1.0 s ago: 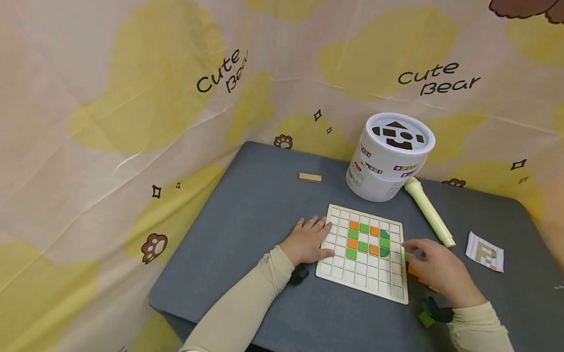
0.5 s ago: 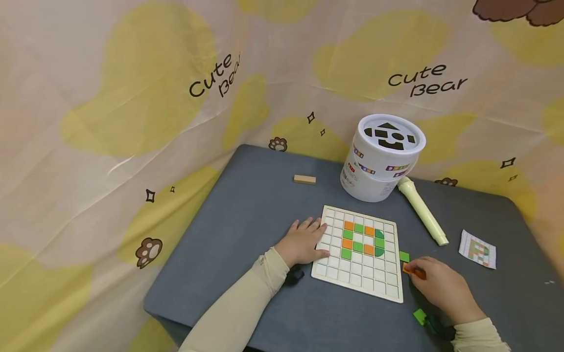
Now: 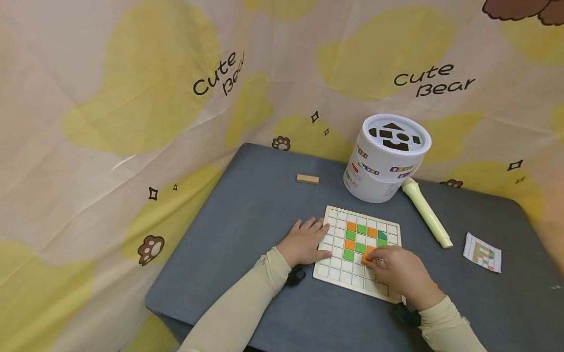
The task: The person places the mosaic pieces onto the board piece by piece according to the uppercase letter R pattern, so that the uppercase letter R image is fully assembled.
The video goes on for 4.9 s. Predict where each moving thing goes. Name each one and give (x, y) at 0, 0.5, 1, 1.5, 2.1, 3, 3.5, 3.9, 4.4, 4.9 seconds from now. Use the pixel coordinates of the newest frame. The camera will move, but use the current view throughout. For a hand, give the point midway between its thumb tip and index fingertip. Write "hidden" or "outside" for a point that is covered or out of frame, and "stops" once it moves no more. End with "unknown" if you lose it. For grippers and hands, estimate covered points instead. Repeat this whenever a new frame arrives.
orange square mosaic tile: (431, 286) (431, 286) (431, 286) (412, 278) (347, 265) stops
green square mosaic tile: (408, 258) (408, 258) (408, 258) (408, 258) (408, 258) (408, 258) (417, 300) (403, 290) (345, 275) (346, 276)
right hand: (366, 265) (358, 265) (422, 278) (403, 281) (348, 270) (403, 269) (410, 300) (394, 293) (343, 285) (413, 277)

